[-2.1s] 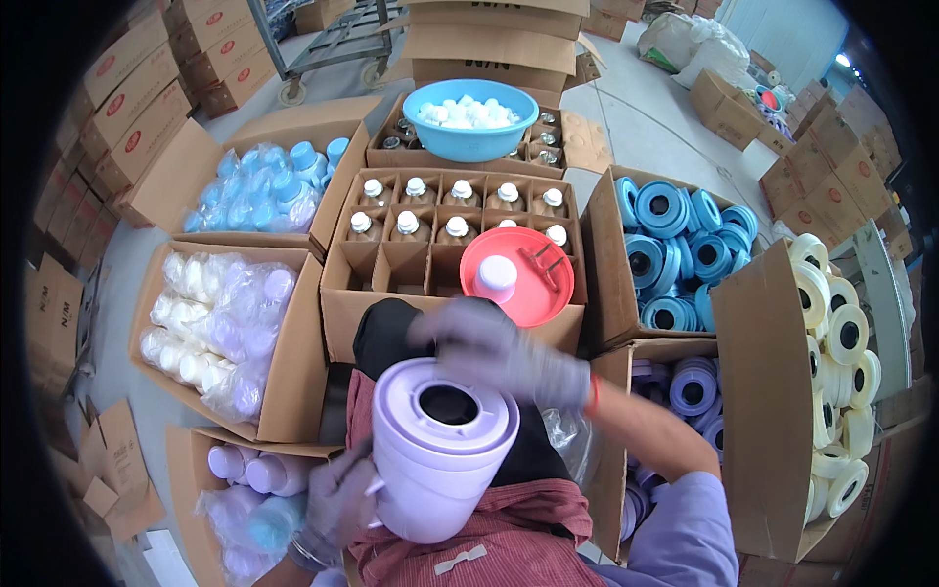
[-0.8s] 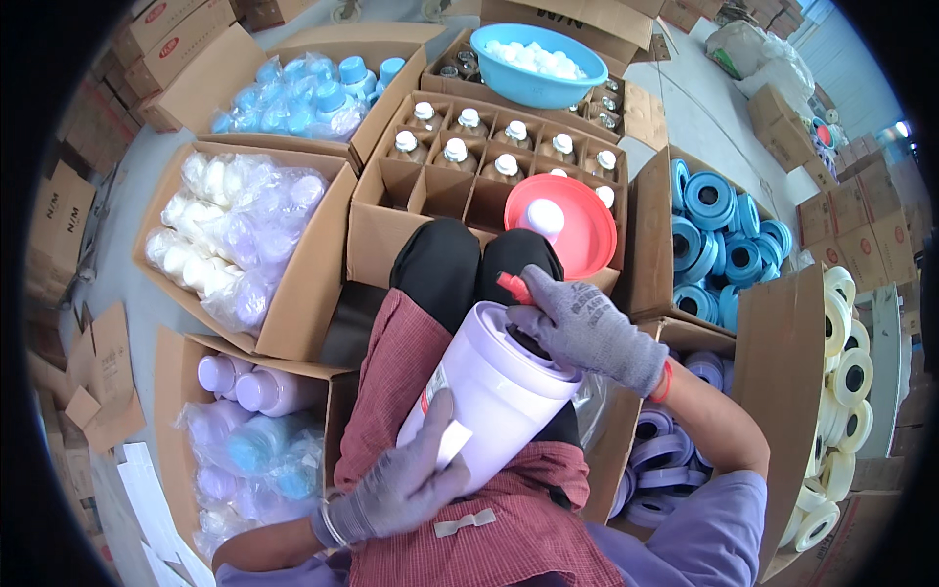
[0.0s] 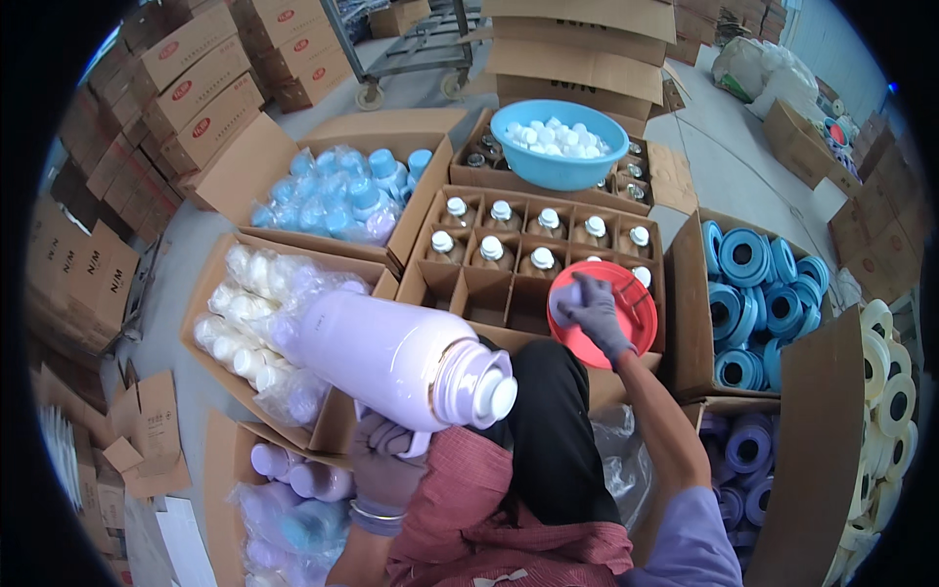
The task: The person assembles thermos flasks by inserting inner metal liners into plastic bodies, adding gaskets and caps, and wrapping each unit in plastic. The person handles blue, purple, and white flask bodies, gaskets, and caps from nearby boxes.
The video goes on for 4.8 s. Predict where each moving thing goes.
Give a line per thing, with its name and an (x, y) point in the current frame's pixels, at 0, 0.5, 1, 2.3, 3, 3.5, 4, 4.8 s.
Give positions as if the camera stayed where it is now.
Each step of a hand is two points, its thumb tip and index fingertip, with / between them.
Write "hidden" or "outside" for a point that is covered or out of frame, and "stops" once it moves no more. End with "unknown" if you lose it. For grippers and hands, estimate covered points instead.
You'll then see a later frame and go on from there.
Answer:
purple thermos flask: (389, 360) (436, 449) (511, 490) (511, 490) (511, 490) (515, 493) (358, 448) (403, 216)
purple cup cap: (566, 304) (547, 339) (509, 403) (509, 403) (509, 403) (517, 410) (268, 438) (416, 199)
clear plastic bag: hidden hidden (616, 452) (480, 333) (513, 392) (538, 460) (358, 453) (406, 203)
left hand: (376, 413)/(361, 434) (406, 406)/(406, 381) (380, 412)/(391, 387) (447, 403)/(459, 387) (431, 460)/(451, 457) (459, 472)/(457, 438) (381, 509)/(387, 510) (389, 233)/(387, 228)
right hand: (561, 309)/(573, 272) (533, 283)/(491, 304) (614, 407)/(633, 408) (583, 371)/(590, 360) (579, 474)/(582, 469) (584, 549)/(582, 542) (448, 428)/(427, 405) (431, 163)/(427, 147)

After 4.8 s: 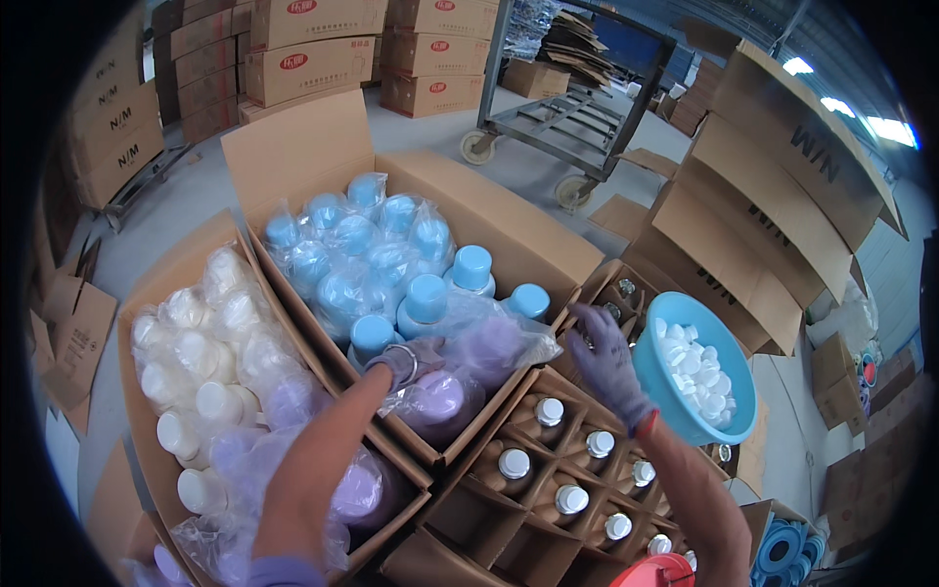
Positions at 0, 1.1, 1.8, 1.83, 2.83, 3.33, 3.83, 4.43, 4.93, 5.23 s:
blue thermos body: (468, 293) (512, 274) outside outside outside outside outside outside hidden hidden
blue cup cap: (471, 267) (646, 203) hidden hidden outside stops
silver flask liner with white stopper: (692, 566) (692, 566) (692, 566) (692, 566) (696, 551) outside hidden hidden hidden hidden
left hand: (442, 363)/(441, 348) (386, 344)/(386, 327) outside/(554, 582) outside outside (678, 582)/(691, 566) outside unknown
right hand: (570, 336)/(575, 307) (575, 302)/(561, 278) unknown

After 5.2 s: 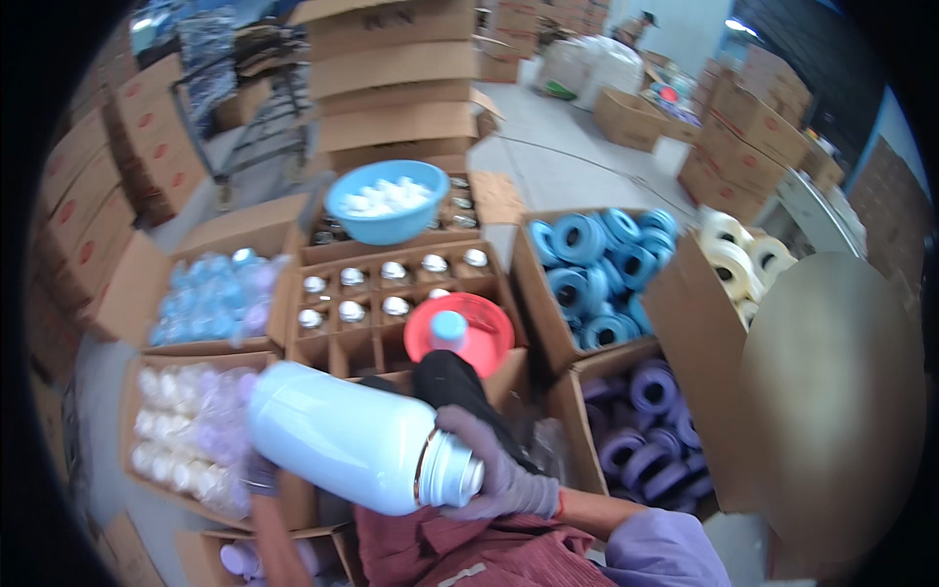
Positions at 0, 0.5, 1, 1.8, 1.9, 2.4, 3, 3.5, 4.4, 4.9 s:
blue thermos body: (355, 440) (436, 467) (427, 412) (430, 471) (430, 471) (430, 471) (425, 464) (430, 472) (494, 476) (487, 451)
silver flask liner with white stopper: (468, 475) (414, 439) (414, 440) (414, 442) (414, 442) (414, 442) hidden hidden hidden hidden
blue base ring with black center: hidden hidden (601, 304) (393, 322) (352, 327) (373, 370) (399, 420) (405, 430) (536, 441) (545, 421)
left hand: (296, 426)/(290, 376) (419, 457)/(408, 443) (426, 448)/(432, 414) (393, 383)/(356, 328) (339, 374)/(339, 338) (377, 427)/(361, 361) (388, 468)/(396, 413) (394, 440)/(388, 425) (441, 487)/(441, 460) (422, 452)/(427, 443)
right hand: (444, 508)/(440, 433) (575, 304)/(593, 284) (606, 309)/(599, 280) (398, 346)/(397, 312) (397, 349)/(392, 305) (392, 350)/(394, 387) (427, 391)/(411, 391) (419, 398)/(400, 408) (528, 412)/(500, 396) (517, 388)/(503, 362)

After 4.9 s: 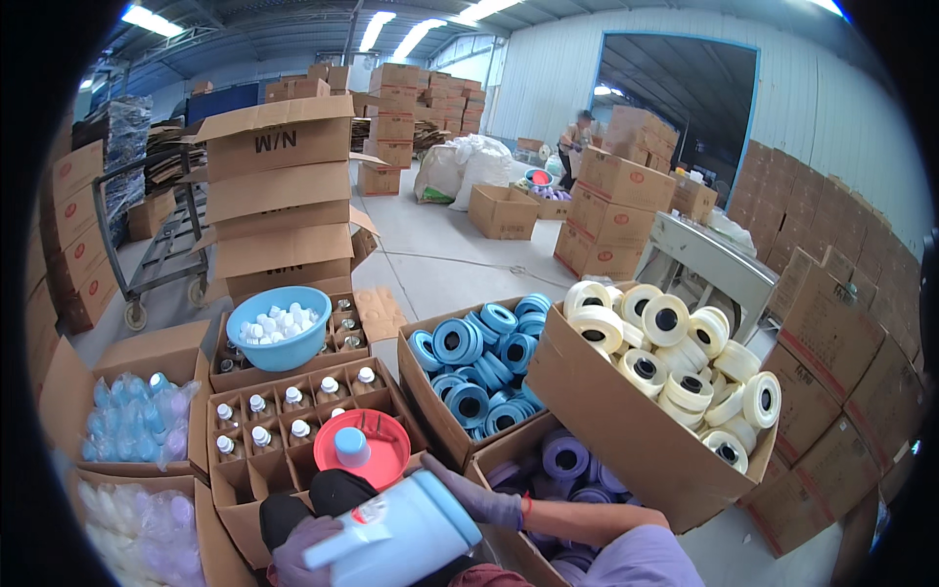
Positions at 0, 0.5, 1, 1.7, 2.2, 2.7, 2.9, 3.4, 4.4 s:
red-handled metal wrench: (380, 434) (380, 434) (380, 434) (380, 434) (380, 434) (380, 434) (379, 426) (343, 454) (351, 420)
blue thermos body: (393, 539) (368, 543) (361, 551) (368, 541) (323, 546) (274, 552) (281, 555) (278, 550) outside
blue base ring with black center: (446, 506) (415, 498) (396, 512) (428, 495) (373, 502) (312, 523) (313, 524) (323, 528) (340, 535)
left hand: (339, 549)/(342, 542) (322, 544)/(327, 537) (301, 547)/(308, 546) (321, 548)/(323, 532) (277, 543)/(286, 542) (213, 561)/(216, 555) (219, 565)/(223, 561) (221, 538)/(228, 535) outside
right hand: (413, 483)/(397, 463) (418, 484)/(387, 471) (427, 536)/(343, 474) (404, 478)/(372, 462) (401, 537)/(339, 474) (346, 435)/(343, 418) (371, 438)/(372, 430) (343, 470)/(335, 463) (353, 436)/(362, 438)

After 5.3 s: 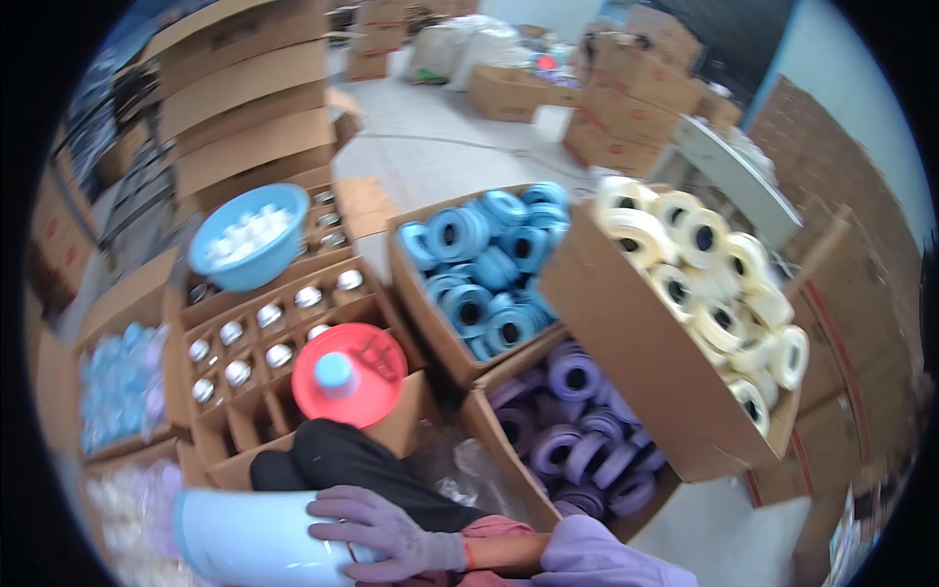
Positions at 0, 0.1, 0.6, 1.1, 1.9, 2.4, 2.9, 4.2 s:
blue thermos body: (267, 537) (269, 534) (281, 519) (285, 508) (292, 506) (290, 513) (274, 537) (304, 522)
blue base ring with black center: (182, 531) (181, 532) hidden hidden hidden hidden (182, 535) (234, 535)
right hand: (352, 556)/(320, 514) (343, 540)/(318, 499) (350, 515)/(332, 491) (347, 507)/(332, 487) (345, 504)/(330, 485) (347, 507)/(331, 488) (349, 515)/(333, 495) (386, 504)/(360, 486)

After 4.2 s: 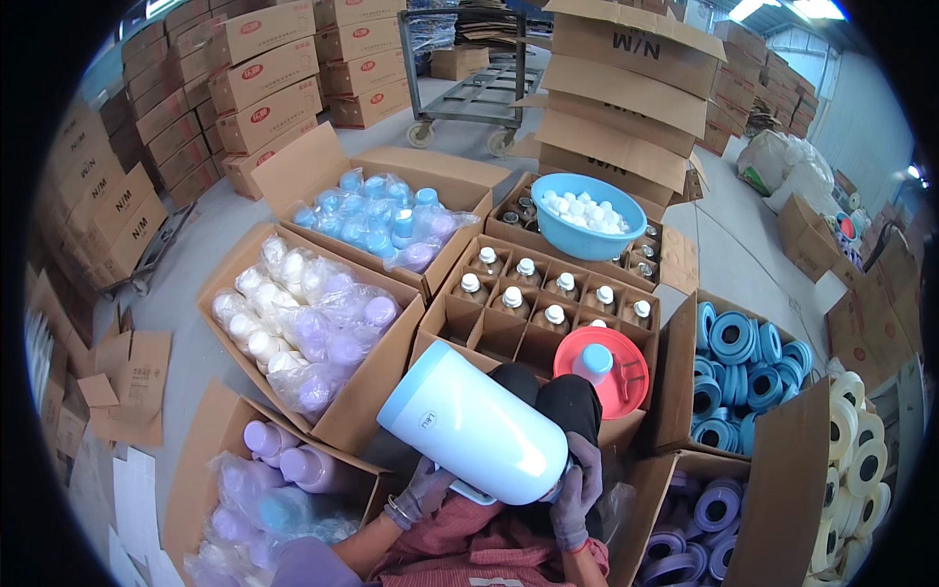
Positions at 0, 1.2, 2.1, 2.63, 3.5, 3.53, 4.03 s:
blue thermos body: (480, 429) (476, 429) (486, 338) (487, 348) (519, 338) (519, 336) (526, 348)
blue cup cap: (593, 364) (593, 364) (593, 364) (593, 364) (591, 360) (591, 360) (613, 388)
silver flask liner with white stopper: hidden hidden (546, 414) (550, 421) (593, 400) (595, 397) hidden
blue base ring with black center: (411, 384) (400, 380) (427, 263) (429, 275) (449, 282) (449, 281) (436, 313)
left hand: (455, 477)/(462, 457) (446, 468)/(455, 457) (464, 398)/(469, 387) (461, 395)/(469, 393) (505, 409)/(503, 397) (505, 409)/(505, 397) (502, 409)/(515, 392)
right hand: (573, 470)/(570, 444) (562, 469)/(564, 442) (706, 403)/(710, 402) (693, 410)/(712, 404) (578, 375)/(584, 344) (576, 377)/(581, 345) (625, 367)/(593, 360)

